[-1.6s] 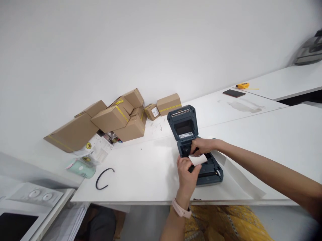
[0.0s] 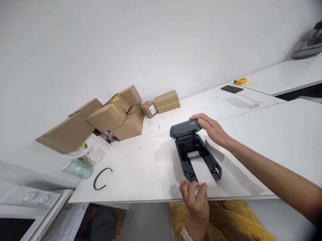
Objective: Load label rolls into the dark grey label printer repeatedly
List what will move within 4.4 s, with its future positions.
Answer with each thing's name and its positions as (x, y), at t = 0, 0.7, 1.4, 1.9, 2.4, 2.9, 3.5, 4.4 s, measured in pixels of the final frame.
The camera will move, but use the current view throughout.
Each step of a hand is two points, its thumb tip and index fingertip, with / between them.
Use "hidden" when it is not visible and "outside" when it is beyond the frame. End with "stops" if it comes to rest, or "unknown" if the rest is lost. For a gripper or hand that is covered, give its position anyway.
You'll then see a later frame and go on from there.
dark grey label printer: (194, 149) (196, 156) (196, 157) (197, 156) (197, 156) (196, 156) (196, 155) (192, 146)
small white label roll: (193, 155) hidden hidden hidden hidden hidden hidden (241, 150)
left hand: (198, 186)/(206, 185) (204, 193)/(200, 184) (188, 167)/(180, 159) (197, 183)/(215, 202) (213, 196)/(219, 217) (184, 183)/(178, 172) (189, 179)/(178, 165) (184, 147)/(175, 142)
right hand: (199, 120)/(190, 120) (212, 168)/(207, 165) (213, 166)/(213, 153) (224, 171)/(216, 158) (225, 168)/(220, 157) (199, 172)/(195, 160) (217, 165)/(215, 148) (190, 113)/(193, 103)

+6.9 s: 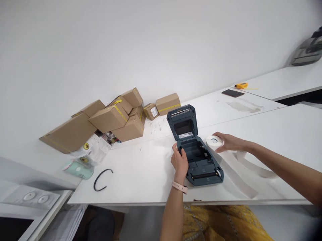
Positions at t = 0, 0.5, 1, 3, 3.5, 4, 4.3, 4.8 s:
dark grey label printer: (195, 149) (195, 149) (194, 149) (199, 153) (198, 159) stops
large white label roll: (214, 143) (194, 148) (190, 152) (197, 157) hidden hidden hidden hidden
left hand: (181, 150)/(178, 144) (182, 150)/(184, 147) (180, 148)/(184, 148) (210, 194)/(217, 204) (209, 194)/(215, 209) (192, 168)/(182, 161) (194, 169)/(184, 162) (196, 195)/(211, 208)
right hand: (219, 149)/(213, 139) (200, 155)/(190, 143) (198, 159)/(186, 148) (209, 141)/(200, 138) (216, 169)/(209, 166) (214, 164)/(215, 153) (215, 166)/(215, 154) (230, 166)/(218, 160)

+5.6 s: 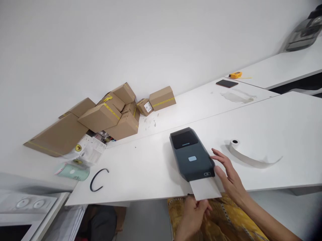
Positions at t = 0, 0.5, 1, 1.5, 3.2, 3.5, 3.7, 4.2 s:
dark grey label printer: (191, 155) (189, 154) (191, 154) (191, 153) (186, 141) (187, 143) stops
large white label roll: hidden hidden hidden hidden (183, 147) (183, 149) (183, 150) (216, 140)
left hand: (209, 195)/(210, 211) (177, 176)/(171, 167) (186, 174)/(175, 163) (181, 175)/(174, 162) (174, 145)/(169, 137) stops
right hand: (214, 165)/(209, 156) (195, 167)/(191, 160) (209, 167)/(207, 150) (211, 166)/(207, 150) (187, 155)/(176, 143) (189, 156)/(178, 147) (194, 155)/(179, 146) (223, 146)/(209, 135)

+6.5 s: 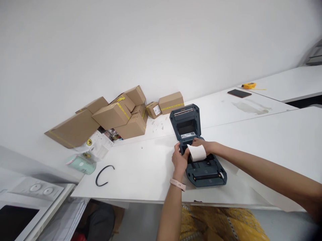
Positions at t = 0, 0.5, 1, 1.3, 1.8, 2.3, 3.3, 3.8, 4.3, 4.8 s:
dark grey label printer: (197, 149) (197, 149) (197, 149) (198, 149) (196, 149) (196, 149) (201, 157) stops
left hand: (188, 148)/(181, 143) (186, 149)/(182, 144) (206, 177)/(210, 178) (210, 186)/(215, 188) (209, 188)/(215, 192) (210, 192)/(217, 194) (207, 192)/(214, 193) (208, 195)/(214, 196) (193, 174)/(184, 164) (195, 174)/(184, 165)
right hand: (189, 155)/(187, 151) (189, 153)/(186, 149) (196, 149)/(195, 150) (200, 114)/(195, 111) (198, 151)/(197, 155) (195, 154)/(195, 158) (218, 169)/(209, 160) (217, 171)/(216, 165) (216, 169)/(217, 157) (219, 174)/(218, 159)

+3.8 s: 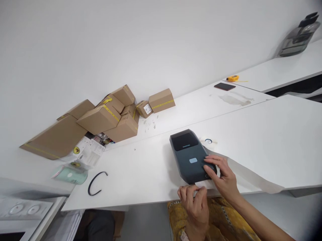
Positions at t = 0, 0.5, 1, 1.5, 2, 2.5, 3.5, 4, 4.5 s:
dark grey label printer: (192, 156) (191, 156) (192, 155) (192, 156) (192, 157) (192, 157) (191, 156) (190, 151) (186, 145)
left hand: (200, 191)/(206, 191) (185, 172)/(176, 162) (186, 171)/(176, 163) (188, 177)/(177, 162) (187, 178)/(178, 167) (205, 182)/(216, 197) (182, 175)/(173, 164) (166, 157)/(163, 148) (197, 175)/(207, 173)
right hand: (207, 167)/(205, 161) (206, 164)/(207, 152) (209, 169)/(208, 153) (208, 168)/(207, 152) (209, 170)/(213, 154) (208, 165)/(197, 155) (203, 172)/(196, 158) (195, 132)/(188, 121) (175, 98)/(177, 97)

